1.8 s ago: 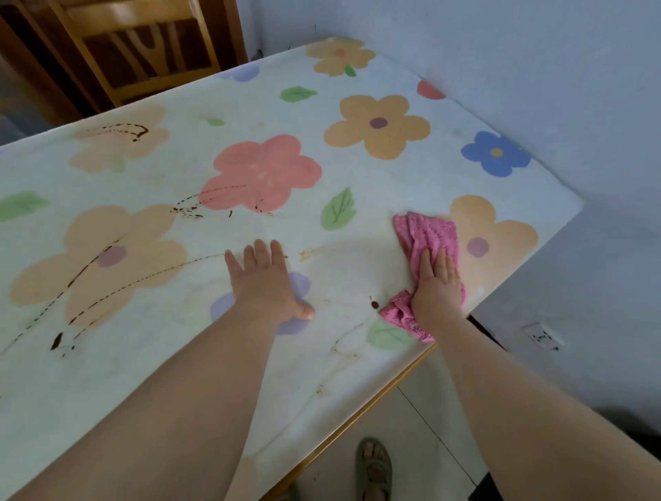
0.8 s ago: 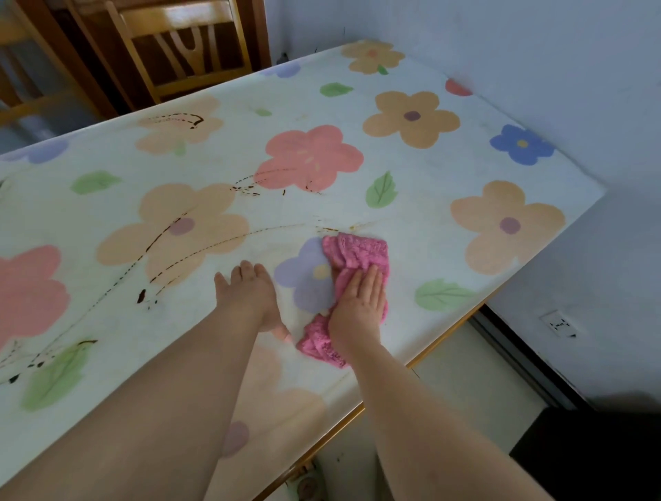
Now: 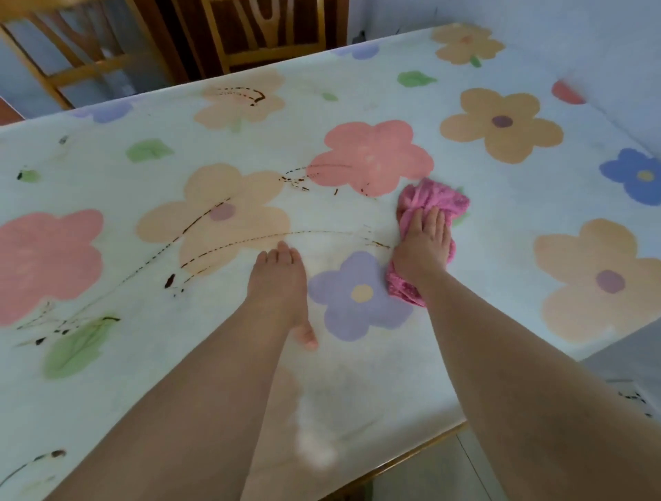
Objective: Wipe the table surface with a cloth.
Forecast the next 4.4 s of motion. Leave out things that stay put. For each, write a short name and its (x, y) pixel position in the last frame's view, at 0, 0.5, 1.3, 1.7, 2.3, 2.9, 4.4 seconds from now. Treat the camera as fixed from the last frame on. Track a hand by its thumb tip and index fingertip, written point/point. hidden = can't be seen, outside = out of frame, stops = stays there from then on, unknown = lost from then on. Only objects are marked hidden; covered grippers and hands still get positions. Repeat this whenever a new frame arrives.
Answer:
pink cloth: (423, 238) (329, 266) (449, 347) (286, 393) (346, 388) (314, 276) (331, 263)
left hand: (315, 346)/(289, 240) (318, 347)/(290, 240) (296, 363)/(279, 280) (183, 418)/(192, 309) (151, 396)/(148, 293) (157, 331)/(144, 260) (195, 243)/(166, 202)
right hand: (407, 244)/(425, 207) (324, 282)/(320, 238) (427, 357)/(455, 317) (251, 400)/(297, 363) (331, 381)/(380, 360) (302, 280)/(333, 244) (326, 228)/(369, 231)

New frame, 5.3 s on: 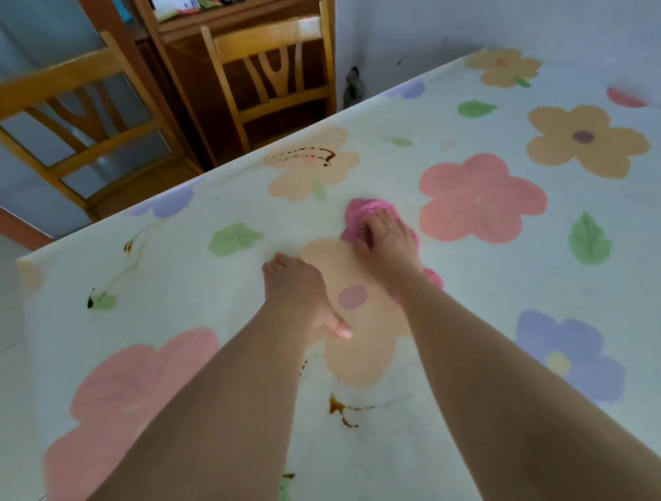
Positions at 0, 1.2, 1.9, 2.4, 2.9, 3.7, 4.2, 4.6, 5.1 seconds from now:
pink cloth: (386, 238) (300, 376) (514, 492) outside outside outside outside outside outside
left hand: (349, 336)/(298, 269) (230, 464)/(216, 342) outside/(315, 436) outside/(329, 449) outside/(331, 445) outside/(145, 488) outside/(114, 450) outside/(126, 443) outside/(136, 441)
right hand: (358, 237)/(359, 224) (270, 371)/(290, 328) (507, 480)/(513, 436) outside/(439, 477) outside/(626, 487) outside outside/(260, 467) outside outside/(299, 484)

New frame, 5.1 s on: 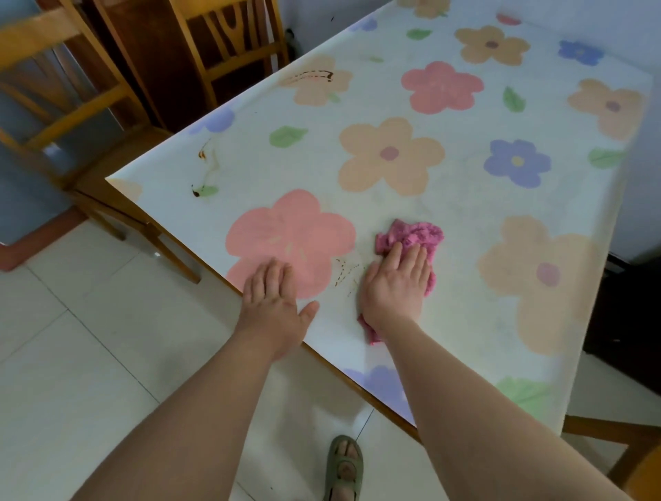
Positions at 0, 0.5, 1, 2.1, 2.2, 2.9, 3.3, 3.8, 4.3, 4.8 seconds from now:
pink cloth: (401, 274) (346, 249) (324, 212) (284, 201) (289, 194) (190, 203) (247, 202) (180, 207) (208, 223) (242, 183)
left hand: (312, 297)/(285, 259) (259, 271)/(239, 235) (215, 234)/(166, 187) (179, 226)/(146, 177) (180, 227)/(146, 174) (180, 225)/(147, 170) (162, 220)/(137, 183) (137, 201)/(135, 184) (171, 178)/(168, 180) (198, 137)/(203, 128)
right hand: (380, 262)/(406, 242) (334, 240)/(346, 216) (302, 196)/(330, 183) (278, 195)/(281, 184) (281, 188)/(283, 172) (179, 211)/(171, 192) (237, 194)/(240, 176) (169, 213)/(161, 201) (204, 220)/(222, 221) (276, 175)/(282, 194)

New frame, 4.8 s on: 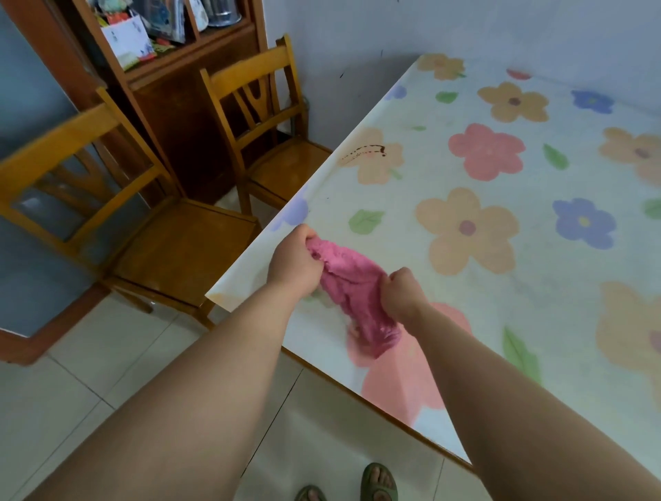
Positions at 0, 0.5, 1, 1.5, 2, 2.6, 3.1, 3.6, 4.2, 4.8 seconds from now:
pink cloth: (358, 291) (407, 233) (355, 270) (376, 223) (344, 186) (328, 228) (437, 186) (421, 155) (357, 156) (396, 158)
left hand: (316, 254)/(319, 243) (337, 273)/(347, 278) (291, 279)/(285, 268) (305, 284)/(267, 233) (300, 278)/(270, 225) (308, 269)/(283, 228) (366, 217)/(330, 180) (368, 209)/(325, 169) (366, 211)/(325, 167) (348, 218)/(316, 179)
right hand: (387, 276)/(389, 291) (414, 232)/(396, 220) (333, 298)/(325, 276) (358, 234)/(352, 219) (319, 190)/(319, 179) (323, 244)/(303, 243) (423, 195)/(414, 182) (404, 163)/(406, 144) (344, 170)/(330, 158) (376, 171)/(372, 153)

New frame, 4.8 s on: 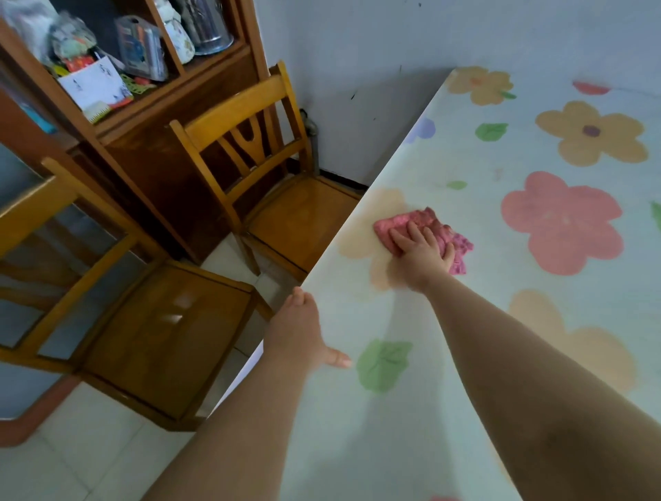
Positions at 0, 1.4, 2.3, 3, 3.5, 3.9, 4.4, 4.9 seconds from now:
pink cloth: (423, 240) (547, 382) (522, 282) (555, 204) (445, 165) (433, 211) (468, 313) (570, 452)
left hand: (352, 359)/(308, 285) (336, 447)/(296, 371) (424, 345)/(379, 287) (438, 285)/(398, 212) (433, 277)/(400, 206) (433, 276)/(392, 222) (449, 385)/(397, 310) outside/(397, 434)
right hand: (395, 259)/(388, 230) (491, 374)/(494, 342) (500, 294)/(490, 266) (529, 209)/(524, 189) (424, 176)/(411, 165) (419, 225)/(397, 218) (454, 332)/(424, 318) (536, 470)/(509, 421)

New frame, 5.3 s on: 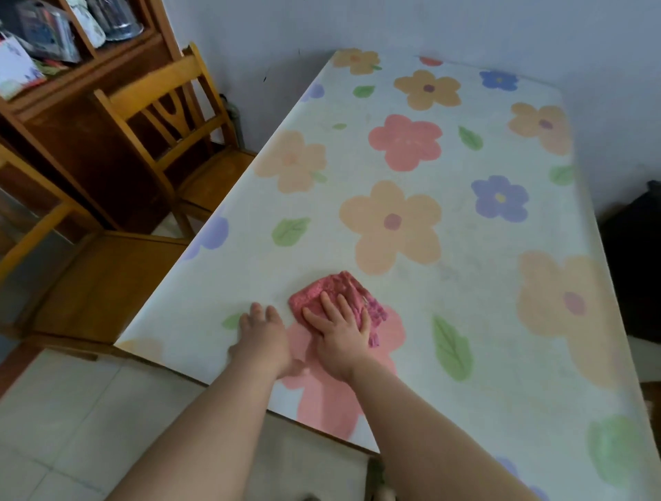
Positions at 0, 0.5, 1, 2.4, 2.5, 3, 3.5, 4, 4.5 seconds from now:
pink cloth: (338, 306) (468, 327) (396, 299) (590, 425) (591, 413) (565, 432) (569, 286) (560, 297) (544, 208)
left hand: (308, 365)/(265, 300) (364, 396)/(312, 323) (367, 402)/(317, 327) (536, 487)/(480, 446) (516, 481)/(474, 443) (501, 444)/(468, 406) (523, 353)/(464, 315) (539, 331)/(474, 294) (544, 252)/(495, 214)
right hand: (315, 332)/(300, 307) (454, 347)/(441, 319) (376, 322)/(359, 295) (596, 456)/(551, 427) (589, 437)/(548, 406) (574, 472)/(523, 433) (574, 309)/(540, 287) (576, 321)/(538, 309) (554, 223)/(523, 213)

